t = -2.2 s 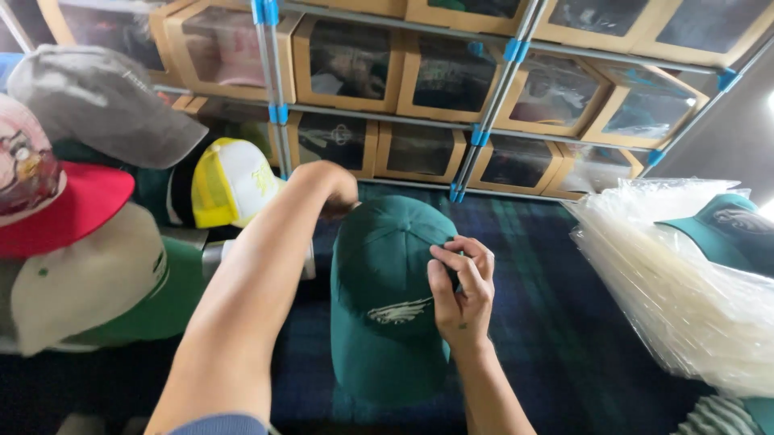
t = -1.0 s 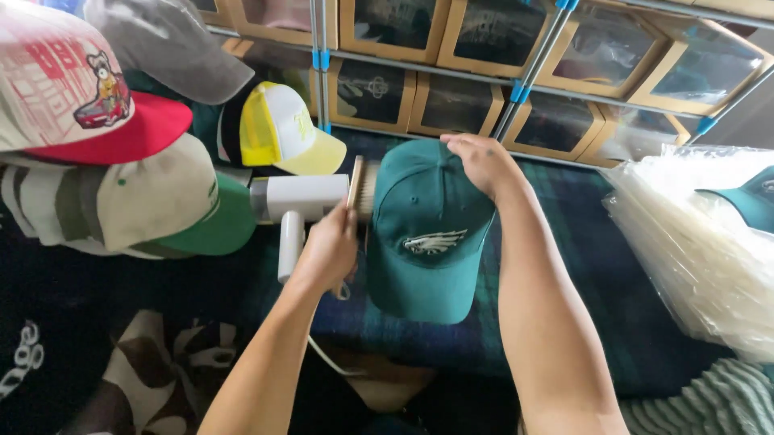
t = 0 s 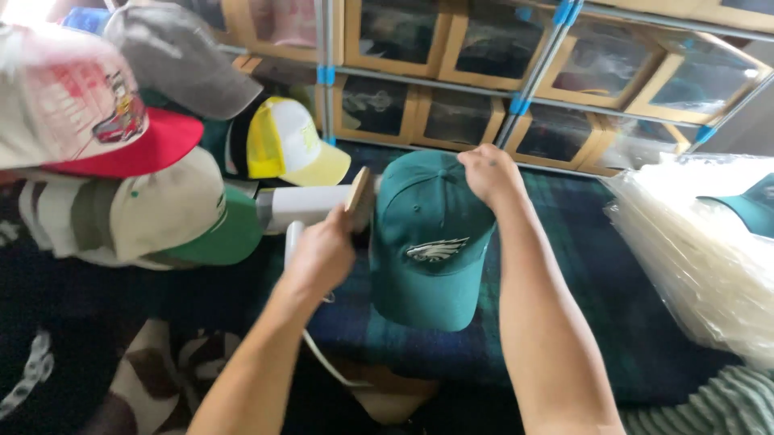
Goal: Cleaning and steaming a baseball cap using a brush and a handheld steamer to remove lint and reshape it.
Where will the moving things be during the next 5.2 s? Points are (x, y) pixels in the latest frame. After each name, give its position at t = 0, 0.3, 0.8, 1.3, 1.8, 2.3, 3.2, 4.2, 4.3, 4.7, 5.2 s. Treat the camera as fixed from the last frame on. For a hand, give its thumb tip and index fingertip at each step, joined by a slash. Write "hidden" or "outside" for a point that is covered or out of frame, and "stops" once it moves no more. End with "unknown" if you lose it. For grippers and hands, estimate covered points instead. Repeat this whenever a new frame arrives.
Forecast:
wooden cleaning brush: (359, 202) (418, 145) (424, 136) (363, 191) (358, 185) (427, 144) (402, 146) (355, 199) (362, 197) (367, 202) (355, 205)
left hand: (349, 218)/(351, 196) (387, 157)/(396, 148) (385, 152)/(392, 142) (354, 222)/(358, 210) (344, 220)/(347, 191) (393, 152)/(398, 158) (389, 146)/(380, 161) (350, 235)/(353, 218) (361, 234)/(360, 210) (364, 238)/(363, 213) (355, 227)/(354, 203)
right hand: (465, 155)/(459, 157) (477, 157)/(469, 160) (477, 156)/(473, 156) (458, 150)/(450, 154) (441, 147)/(449, 155) (474, 165)/(466, 170) (470, 156)/(463, 162) (440, 143)/(445, 153) (442, 143)/(446, 153) (446, 147)/(447, 157) (449, 144)/(451, 157)

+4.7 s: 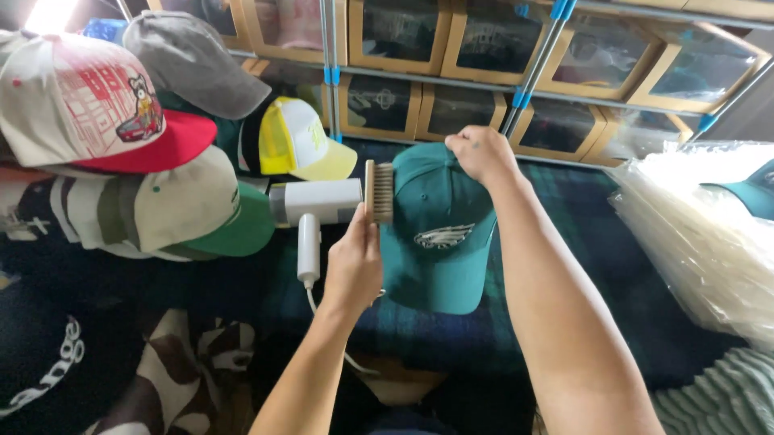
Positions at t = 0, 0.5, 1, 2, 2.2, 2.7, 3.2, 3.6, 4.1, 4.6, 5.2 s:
wooden cleaning brush: (376, 196) (364, 200) (445, 148) (391, 161) (451, 130) (437, 121) (403, 147) (382, 174) (450, 132) (415, 132) (377, 191)
left hand: (373, 230)/(372, 207) (365, 220)/(363, 198) (401, 150)/(406, 143) (384, 153)/(381, 165) (406, 128)/(416, 133) (405, 132)/(407, 133) (380, 149)/(378, 164) (374, 169)/(366, 184) (413, 134)/(424, 144) (391, 136)/(391, 150) (375, 179)/(365, 185)
right hand: (450, 142)/(452, 152) (453, 140)/(455, 153) (475, 137)/(465, 139) (494, 133)/(487, 125) (494, 133)/(486, 123) (495, 131)/(489, 120) (487, 126)/(487, 124) (488, 113)/(484, 122) (501, 115)/(490, 131) (488, 110)/(486, 124) (491, 105)/(489, 123)

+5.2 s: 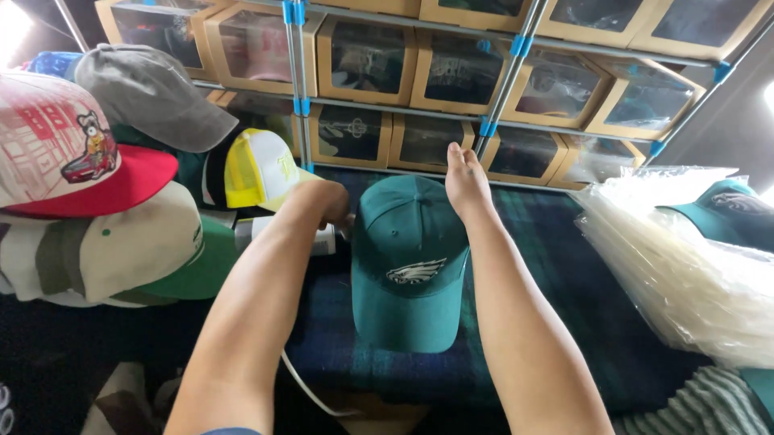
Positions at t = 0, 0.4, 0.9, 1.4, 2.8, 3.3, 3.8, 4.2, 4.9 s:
wooden cleaning brush: (347, 224) (401, 165) (344, 200) hidden (336, 247) (340, 214) (350, 204) (356, 195) (382, 224)
left hand: (344, 211)/(335, 217) (368, 163)/(370, 177) (336, 197)/(320, 213) (351, 187)/(351, 195) (337, 275)/(335, 254) (345, 257)/(342, 239) (342, 236)/(342, 210) (342, 210)/(344, 212) (363, 273)/(361, 239)
right hand: (455, 139)/(455, 154) (454, 141)/(455, 155) (447, 142)/(451, 153) (450, 146)/(443, 162) (441, 156)/(434, 171) (441, 154)/(432, 170) (441, 152)/(432, 168) (448, 158)/(441, 169) (442, 155)/(434, 170)

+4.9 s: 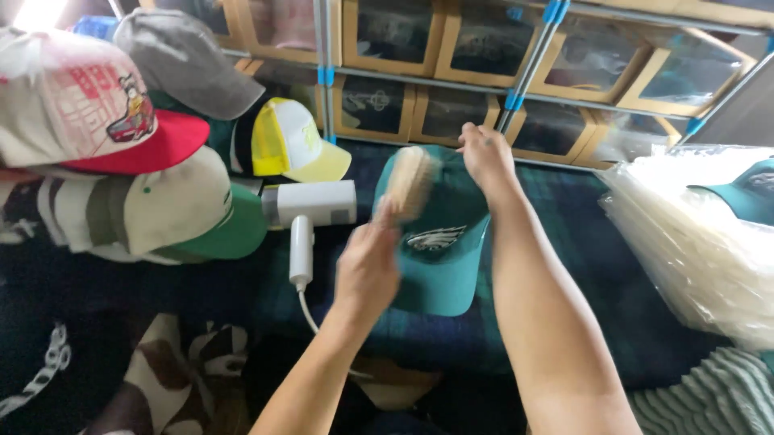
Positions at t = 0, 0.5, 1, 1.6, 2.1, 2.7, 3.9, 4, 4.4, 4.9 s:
wooden cleaning brush: (406, 188) (362, 225) (381, 185) (364, 198) (382, 184) (379, 152) (444, 143) (466, 142) (435, 143) (490, 191)
left hand: (386, 236)/(385, 203) (368, 259)/(357, 225) (375, 232)/(374, 198) (358, 211)/(360, 211) (369, 221)/(374, 195) (367, 175)/(373, 175) (425, 185)/(398, 152) stops
right hand: (467, 124)/(458, 140) (467, 125)/(456, 141) (466, 125)/(455, 141) (467, 125)/(456, 143) (464, 134)/(455, 150) (459, 139)/(450, 145) (486, 163)/(488, 144) (493, 165)/(491, 160) (473, 139)/(467, 144) (487, 181)/(494, 195)

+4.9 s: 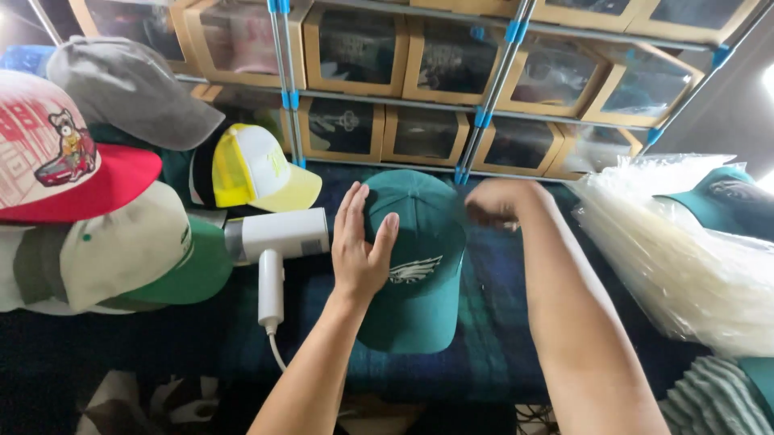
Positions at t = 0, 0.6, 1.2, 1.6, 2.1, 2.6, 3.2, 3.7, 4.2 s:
wooden cleaning brush: (464, 208) (463, 183) (509, 249) (354, 280) (361, 307) (499, 304) (410, 315) (415, 325) (421, 254)
left hand: (393, 214)/(365, 183) (389, 216)/(364, 184) (343, 291)/(326, 264) (360, 321)/(360, 296) (305, 327)/(353, 308) (359, 329)/(363, 313) (363, 333)/(375, 318) (362, 331)/(380, 323) (363, 329)/(381, 325)
right hand: (461, 197)/(469, 211) (486, 217)/(478, 228) (511, 276)/(513, 263) (386, 318)/(391, 300) (410, 343)/(404, 328) (512, 340)/(512, 334) (460, 327)/(458, 319) (469, 329)/(468, 316) (462, 289)/(462, 286)

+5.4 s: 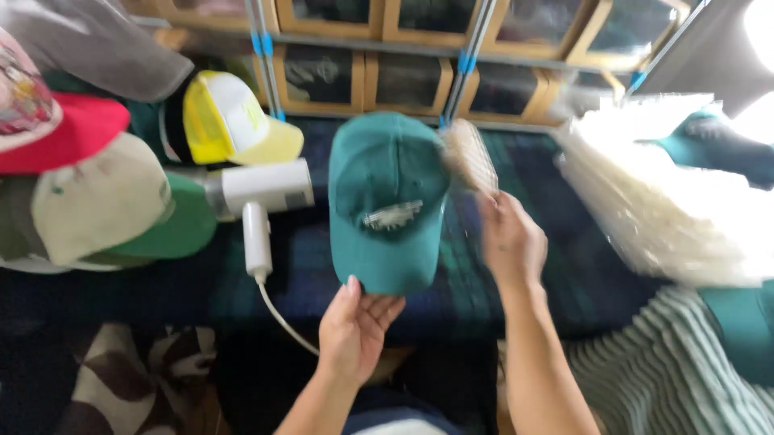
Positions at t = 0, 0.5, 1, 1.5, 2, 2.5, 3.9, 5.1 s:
wooden cleaning brush: (472, 160) (446, 227) (409, 239) (428, 165) (466, 184) (451, 172) (426, 234) (287, 151)
left hand: (352, 276)/(375, 268) (351, 274)/(372, 268) (354, 273)/(374, 267) (353, 274)/(373, 270) (371, 225)/(362, 222) (391, 186)/(365, 141) (377, 235)/(381, 203) (298, 200)/(291, 164)
right hand: (476, 205)/(478, 207) (470, 249)/(475, 233) (455, 244)/(457, 226) (456, 204)/(455, 205) (469, 226)/(451, 240) (463, 212)/(451, 224) (388, 117)/(387, 113) (393, 111)/(386, 107)

